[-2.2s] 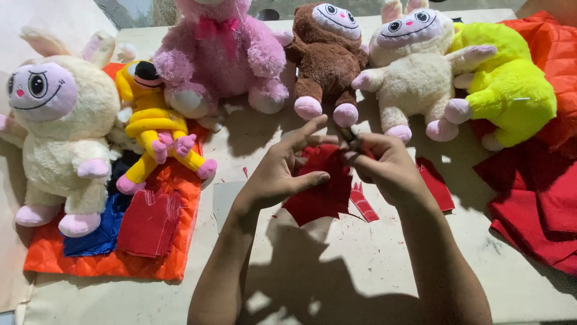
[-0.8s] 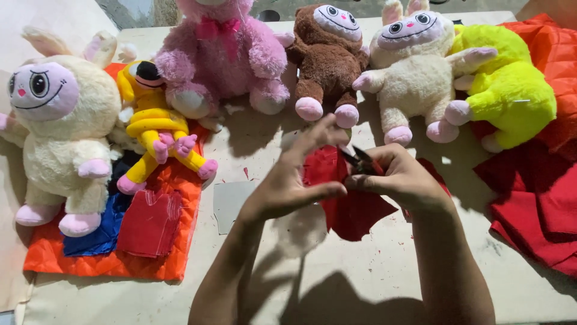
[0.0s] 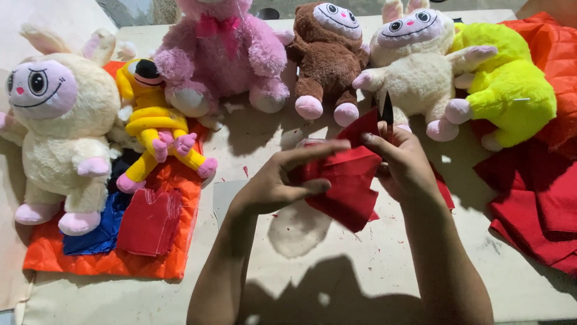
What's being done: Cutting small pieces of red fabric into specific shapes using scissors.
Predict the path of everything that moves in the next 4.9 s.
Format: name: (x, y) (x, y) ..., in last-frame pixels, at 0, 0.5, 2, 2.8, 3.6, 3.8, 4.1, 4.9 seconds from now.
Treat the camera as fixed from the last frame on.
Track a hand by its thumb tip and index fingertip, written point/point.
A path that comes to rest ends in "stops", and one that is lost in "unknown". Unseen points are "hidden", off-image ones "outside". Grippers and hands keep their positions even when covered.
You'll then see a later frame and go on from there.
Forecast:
red fabric piece with jagged edges: (347, 181) (324, 180) (322, 144) (325, 145) (326, 201) (323, 259) (329, 256) (312, 198)
small black thread snips: (386, 117) (356, 161) (367, 129) (373, 136) (355, 157) (330, 216) (347, 204) (344, 185)
left hand: (336, 187)/(347, 145) (323, 158)/(331, 136) (319, 153)/(311, 111) (328, 160)/(311, 116) (292, 195)/(296, 188) (302, 313)/(318, 217) (340, 247)/(336, 213) (306, 181)/(297, 171)
right hand: (365, 137)/(364, 137) (339, 173)/(335, 156) (381, 116)/(365, 145) (352, 142)/(357, 142) (342, 171)/(346, 180) (332, 223)/(331, 228) (336, 225)/(339, 226) (350, 185)/(340, 185)

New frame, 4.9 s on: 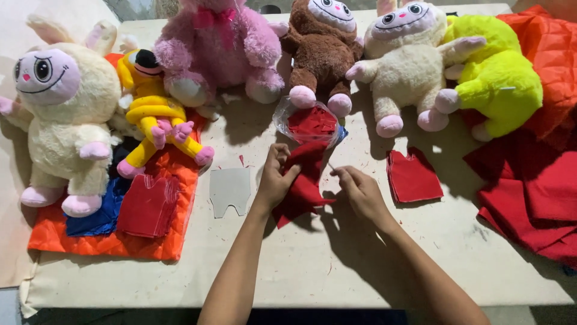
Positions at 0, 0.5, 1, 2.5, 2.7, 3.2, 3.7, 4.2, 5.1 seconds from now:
red fabric piece with jagged edges: (304, 183) (304, 192) (301, 190) (306, 192) (305, 190) (303, 190) (292, 207) stops
small black thread snips: (335, 171) (333, 177) (330, 177) (334, 177) (331, 174) (331, 176) (332, 196) (328, 200) (325, 200)
left hand: (298, 167)/(289, 157) (314, 177)/(316, 151) (311, 176)/(308, 144) (319, 185)/(317, 148) (317, 184)/(315, 147) (314, 186)/(314, 148) (297, 208)/(316, 179) stops
right hand: (340, 171)/(331, 171) (337, 175)/(330, 183) (335, 176)/(328, 185) (334, 176)/(327, 186) (332, 173)/(323, 185) (337, 176)/(328, 187) (337, 193)/(329, 201) (334, 201)/(338, 214) (329, 201)/(338, 216)

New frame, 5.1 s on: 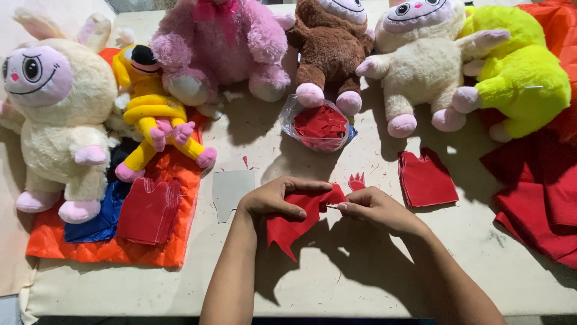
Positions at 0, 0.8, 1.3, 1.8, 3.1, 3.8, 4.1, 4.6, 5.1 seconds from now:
red fabric piece with jagged edges: (299, 215) (302, 215) (303, 216) (301, 216) (298, 217) (320, 211) (319, 212) (317, 221) (310, 221)
small black thread snips: (335, 206) (338, 207) (339, 205) (335, 203) (337, 193) (359, 186) (354, 186) (347, 199) (340, 199)
left hand: (307, 218)/(329, 185) (308, 221)/(330, 188) (308, 220)/(329, 185) (308, 220)/(328, 184) (313, 205)/(329, 179) (329, 171)/(332, 172) (326, 167)/(332, 169) (342, 191)/(346, 196) (336, 190)/(340, 193)
right hand: (341, 208)/(350, 223) (339, 205)/(344, 218) (341, 202)/(345, 217) (340, 201)/(344, 216) (341, 187)/(346, 210) (358, 189)/(353, 180) (351, 190)/(349, 181) (351, 195)/(343, 203) (342, 197)/(336, 207)

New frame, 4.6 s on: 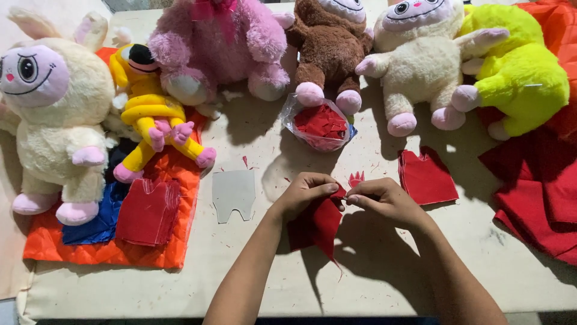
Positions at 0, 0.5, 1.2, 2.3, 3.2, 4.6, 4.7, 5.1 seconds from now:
red fabric piece with jagged edges: (317, 221) (310, 221) (306, 213) (316, 166) (325, 193) (325, 209) stops
small black thread snips: (347, 199) (340, 199) (338, 198) (355, 178) (356, 171) (344, 187) stops
left hand: (341, 190)/(346, 196) (335, 190)/(339, 193) (332, 185)/(337, 186) (309, 144)/(305, 124) (319, 177)/(308, 144) (335, 203)/(337, 168) (333, 202)/(335, 168) (336, 208)/(339, 173)
right hand: (351, 195)/(343, 203) (341, 197)/(336, 206) (340, 196)/(339, 210) (365, 173)/(347, 181) (341, 185)/(342, 178) (347, 184)/(347, 204) stops

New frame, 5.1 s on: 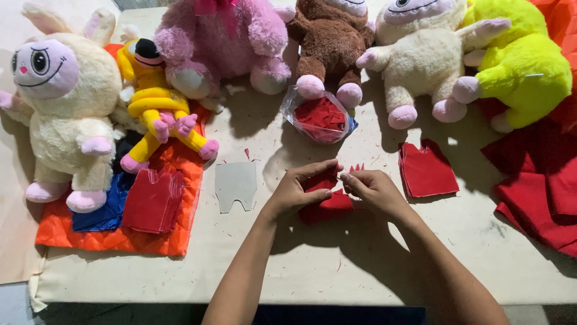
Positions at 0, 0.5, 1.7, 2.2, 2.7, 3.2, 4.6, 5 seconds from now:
red fabric piece with jagged edges: (325, 199) (325, 201) (325, 202) (277, 200) (274, 205) (274, 211) (308, 205) (303, 198)
small black thread snips: (343, 179) (343, 183) (338, 184) (321, 194) (300, 225) (290, 228) (340, 159) (338, 151)
left hand: (334, 196)/(337, 162) (335, 201)/(338, 160) (336, 206)/(342, 160) (274, 176)/(283, 147) (276, 179)/(284, 150) (275, 193)/(291, 162) (320, 181)/(317, 169) (305, 171)/(314, 159)
right hand: (344, 176)/(346, 196) (346, 178)/(347, 197) (343, 178)/(345, 199) (327, 204)/(318, 186) (308, 221)/(300, 216) (304, 220)/(292, 215) (325, 172)/(324, 166) (338, 154)/(335, 167)

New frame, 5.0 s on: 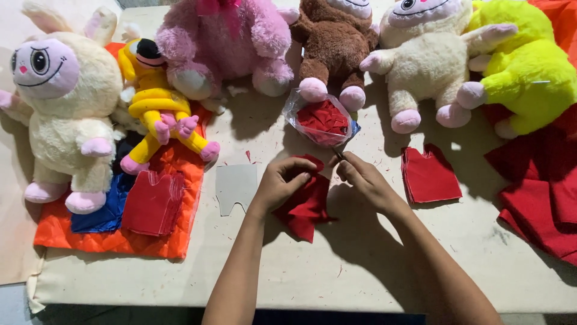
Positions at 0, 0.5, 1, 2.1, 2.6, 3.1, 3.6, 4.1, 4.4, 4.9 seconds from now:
red fabric piece with jagged edges: (305, 203) (312, 202) (313, 205) (318, 209) (319, 213) (319, 213) (314, 198) (313, 195) (321, 203) (318, 201)
small black thread snips: (340, 156) (334, 174) (330, 174) (330, 176) (328, 177) (325, 177) (334, 162) (339, 168) (343, 168) (336, 163)
left hand: (307, 175)/(316, 164) (320, 181)/(321, 159) (322, 186)/(323, 161) (325, 191)/(326, 163) (327, 195)/(330, 167) (327, 197)/(329, 162) (307, 163)/(311, 151) (309, 170)/(305, 143) (323, 182)/(317, 173) (312, 174)/(320, 163)
right hand: (340, 159)/(337, 172) (332, 172)/(335, 183) (332, 172)/(337, 186) (333, 175)/(339, 191) (330, 176)/(336, 192) (330, 177)/(337, 192) (339, 162)/(338, 179) (323, 174)/(323, 163) (329, 175)/(330, 172) (336, 161)/(331, 173)

